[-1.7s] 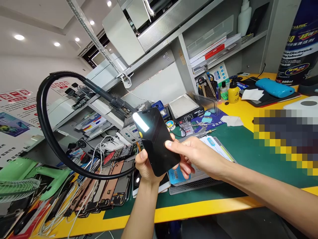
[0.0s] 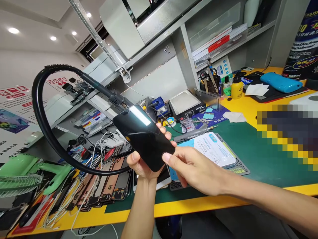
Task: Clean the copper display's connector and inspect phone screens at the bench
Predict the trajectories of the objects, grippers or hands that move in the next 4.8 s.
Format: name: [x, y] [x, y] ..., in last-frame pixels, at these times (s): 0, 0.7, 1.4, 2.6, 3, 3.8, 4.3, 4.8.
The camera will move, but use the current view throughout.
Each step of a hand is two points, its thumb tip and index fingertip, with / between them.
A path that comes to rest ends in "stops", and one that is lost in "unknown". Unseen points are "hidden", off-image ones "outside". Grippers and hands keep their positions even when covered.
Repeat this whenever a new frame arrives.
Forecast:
black phone screen with silver-edged back: [144, 138] [144, 139] [154, 133] [152, 128] [155, 128] [150, 130] [140, 140] [144, 139]
left hand: [140, 150]/[156, 127] [138, 148]/[158, 128] [145, 132]/[155, 126] [159, 138]/[156, 135] [162, 137]/[159, 137] [155, 148]/[161, 132] [141, 174]/[158, 145] [147, 172]/[164, 143]
right hand: [162, 156]/[181, 179] [167, 150]/[181, 178] [174, 147]/[171, 138] [173, 138]/[175, 150] [176, 138]/[180, 150] [174, 154]/[169, 141] [161, 165]/[180, 176] [163, 165]/[181, 167]

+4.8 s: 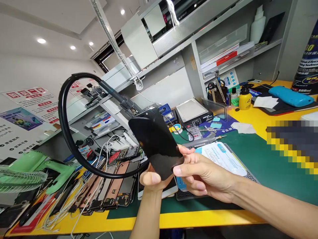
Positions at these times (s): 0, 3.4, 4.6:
black phone screen with silver-edged back: [156, 143] outside [210, 183]
left hand: [159, 176]/[174, 149] outside [119, 211]/[118, 203]
right hand: [174, 171]/[192, 174] [207, 176]/[204, 155] [217, 159]/[226, 167]

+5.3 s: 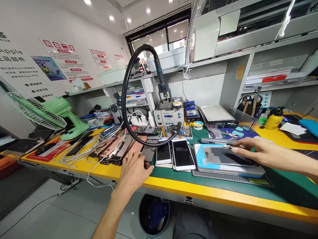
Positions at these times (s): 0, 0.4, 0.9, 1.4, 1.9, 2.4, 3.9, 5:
black phone screen with silver-edged back: [226, 155] [227, 158] [226, 159] [226, 160] [231, 161] stops
gray-backed display with flex cable: [148, 153] [147, 155] [146, 156] [144, 157] [142, 159] [131, 163] [172, 209] [176, 229]
left hand: [150, 164]/[145, 160] [147, 169]/[146, 165] [144, 171]/[145, 168] [139, 173]/[144, 170] [131, 176]/[134, 176] [119, 174]/[116, 173] [151, 225]/[184, 224] outside
right hand: [233, 148]/[234, 146] [241, 164]/[230, 148] [240, 166]/[231, 149] [241, 165]/[232, 148] [239, 164]/[231, 143] [223, 208]/[212, 174] [184, 218]/[188, 227] [190, 175]/[189, 184]

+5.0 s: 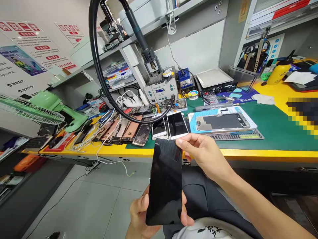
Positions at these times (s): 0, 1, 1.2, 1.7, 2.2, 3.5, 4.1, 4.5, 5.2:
gray-backed display with flex cable: [165, 182] [168, 190] [163, 184] [155, 174] [169, 154] [227, 112] [217, 110] [200, 98] [202, 106]
left hand: [148, 194]/[181, 195] [153, 204]/[182, 201] [146, 192]/[178, 193] [138, 185]/[165, 179] [169, 162]/[169, 154] [205, 130]/[200, 113] [213, 121]/[213, 102] [201, 108]/[196, 88] [202, 115]/[198, 94]
right hand: [177, 139]/[178, 148] [160, 144]/[165, 148] [158, 141]/[159, 145] [175, 149]/[178, 161] [191, 173]/[179, 167] [257, 105]/[263, 109] [245, 102]/[252, 111] [237, 114]/[229, 110] [225, 130]/[218, 114]

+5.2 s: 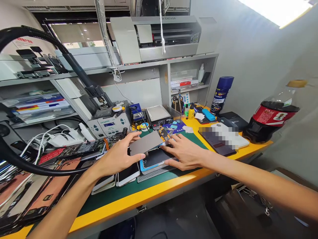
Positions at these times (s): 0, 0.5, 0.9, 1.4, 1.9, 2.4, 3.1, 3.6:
black phone screen with silver-edged back: [159, 157] [159, 157] [159, 157] [159, 157] [159, 157] [159, 157] [166, 156] [164, 143]
gray-backed display with flex cable: [146, 143] [148, 141] [143, 143] [137, 146] [132, 149] [133, 151] [125, 153] [156, 155]
left hand: [146, 153]/[143, 132] [147, 152]/[145, 131] [142, 154]/[139, 133] [137, 157]/[133, 137] [131, 161]/[128, 141] [131, 164]/[128, 142] [123, 163]/[122, 142] [151, 164]/[150, 141]
right hand: [166, 163]/[161, 147] [165, 164]/[162, 149] [161, 156]/[160, 152] [158, 157]/[157, 153] [158, 158]/[159, 156] [164, 154]/[157, 148] [185, 160]/[175, 143] [180, 148]/[170, 132]

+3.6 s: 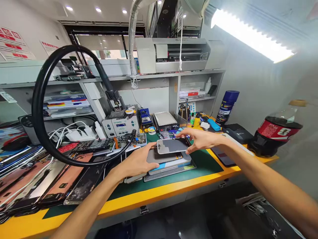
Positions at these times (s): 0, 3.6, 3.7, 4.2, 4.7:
black phone screen with silver-edged back: [173, 145] [164, 156] stops
smudged black phone screen: [86, 183] outside outside [100, 232] outside
left hand: [159, 164]/[158, 143] outside outside outside/[125, 233] outside/[123, 231]

